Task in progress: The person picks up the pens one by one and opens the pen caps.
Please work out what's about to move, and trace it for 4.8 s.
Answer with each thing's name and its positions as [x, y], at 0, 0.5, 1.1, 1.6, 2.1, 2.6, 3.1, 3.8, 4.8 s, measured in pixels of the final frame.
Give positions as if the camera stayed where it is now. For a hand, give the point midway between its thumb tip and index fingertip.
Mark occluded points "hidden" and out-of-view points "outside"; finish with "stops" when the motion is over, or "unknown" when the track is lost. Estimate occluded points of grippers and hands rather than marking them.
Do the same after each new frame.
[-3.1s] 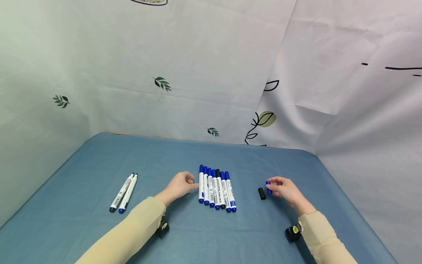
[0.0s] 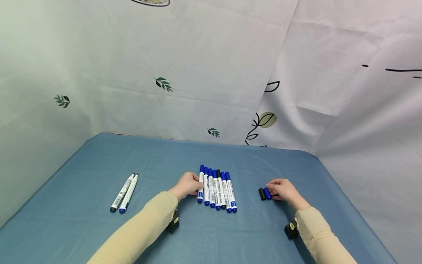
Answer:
white marker with blue end: [200, 186] [200, 185] [200, 182] [200, 188] [202, 198] [206, 204] [207, 211] [207, 202] [212, 198]
blue marker cap: [202, 169] [202, 167] [204, 163] [208, 168] [215, 176] [224, 186] [227, 200] [228, 198] [225, 196]
left hand: [198, 186] [198, 186] [198, 182] [198, 188] [200, 198] [203, 206] [205, 210] [210, 208] [209, 205]
right hand: [266, 189] [264, 186] [255, 187] [247, 189] [240, 190] [229, 192] [222, 203] [223, 203] [221, 199]

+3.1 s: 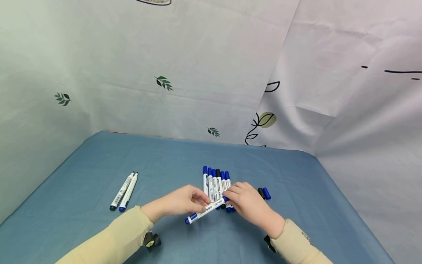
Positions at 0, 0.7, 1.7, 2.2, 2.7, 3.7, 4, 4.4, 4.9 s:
white marker with blue end: [206, 210] [207, 201] [212, 197] [204, 206] [179, 195] [165, 188] [160, 187] [154, 187] [141, 188]
blue marker cap: [226, 199] [227, 197] [225, 196] [245, 185] [266, 174] [264, 182] [263, 183] stops
left hand: [205, 209] [210, 207] [209, 203] [208, 213] [183, 201] [167, 189] [161, 186] [153, 187] [138, 187]
right hand: [222, 202] [222, 202] [221, 198] [225, 195] [264, 175] [259, 183] [258, 184] [257, 186] [257, 187]

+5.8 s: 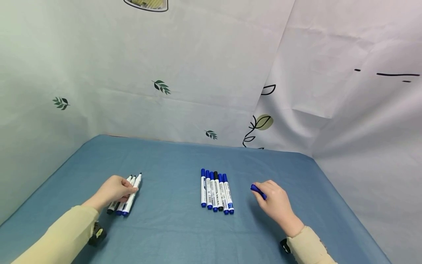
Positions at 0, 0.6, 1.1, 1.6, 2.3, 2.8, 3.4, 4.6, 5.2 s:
blue marker cap: [258, 191] [257, 192] [257, 192] [257, 192] [256, 192] [257, 192] [251, 190] [255, 186] [270, 186]
left hand: [128, 195] [128, 196] [127, 196] [127, 195] [126, 193] [134, 188] [154, 191] [192, 190] [199, 188]
right hand: [251, 191] [250, 192] [250, 192] [250, 193] [249, 193] [249, 193] [245, 195] [250, 187] [266, 184]

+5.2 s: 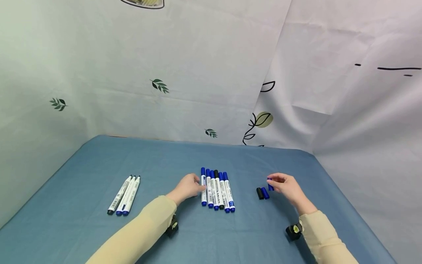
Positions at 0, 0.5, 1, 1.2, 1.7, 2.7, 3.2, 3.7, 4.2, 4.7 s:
white marker with blue end: [204, 188] [204, 189] [204, 188] [204, 188] [204, 189] [204, 188] [202, 186] [196, 185] [200, 190] [205, 201]
blue marker cap: [203, 171] [203, 171] [204, 171] [204, 172] [203, 171] [203, 170] [203, 169] [202, 169] [211, 172] [222, 184]
left hand: [200, 187] [202, 188] [202, 188] [202, 188] [201, 188] [201, 188] [199, 187] [193, 185] [196, 190] [200, 202]
right hand: [266, 182] [268, 188] [267, 189] [266, 189] [266, 190] [267, 187] [266, 183] [256, 183] [244, 188] [231, 188]

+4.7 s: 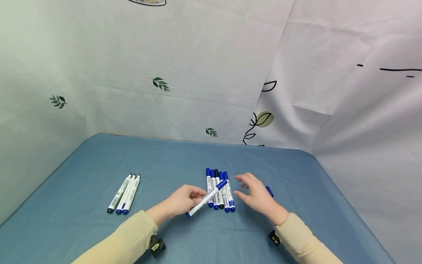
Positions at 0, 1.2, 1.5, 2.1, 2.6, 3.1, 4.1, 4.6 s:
white marker with blue end: [205, 200] [207, 202] [208, 201] [210, 203] [191, 194] [185, 196] [169, 195] [155, 193]
blue marker cap: [222, 184] [227, 198] [227, 197] [225, 200] [244, 182] [244, 186] [242, 192] [242, 194]
left hand: [201, 201] [210, 206] [210, 205] [211, 210] [195, 195] [187, 195] [171, 193] [153, 190]
right hand: [232, 188] [222, 202] [221, 203] [221, 204] [241, 184] [238, 189] [236, 196] [235, 198]

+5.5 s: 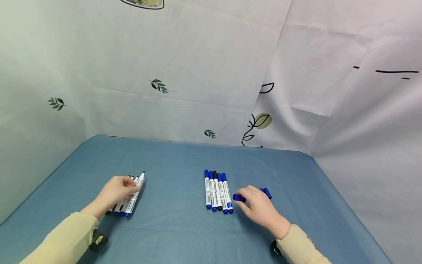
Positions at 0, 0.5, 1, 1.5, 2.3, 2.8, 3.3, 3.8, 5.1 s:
white marker with blue end: [135, 194] [135, 196] [137, 197] [134, 200] stops
blue marker cap: [239, 197] [238, 199] [238, 199] [238, 200] [238, 200] [237, 201] [233, 200] [234, 200] [272, 186]
left hand: [132, 191] [131, 192] [131, 193] [130, 194] [130, 193] [138, 190] [155, 191] [167, 193] [192, 191]
right hand: [232, 202] [232, 204] [231, 206] [230, 206] [231, 206] [230, 206] [228, 206] [230, 204] [268, 185]

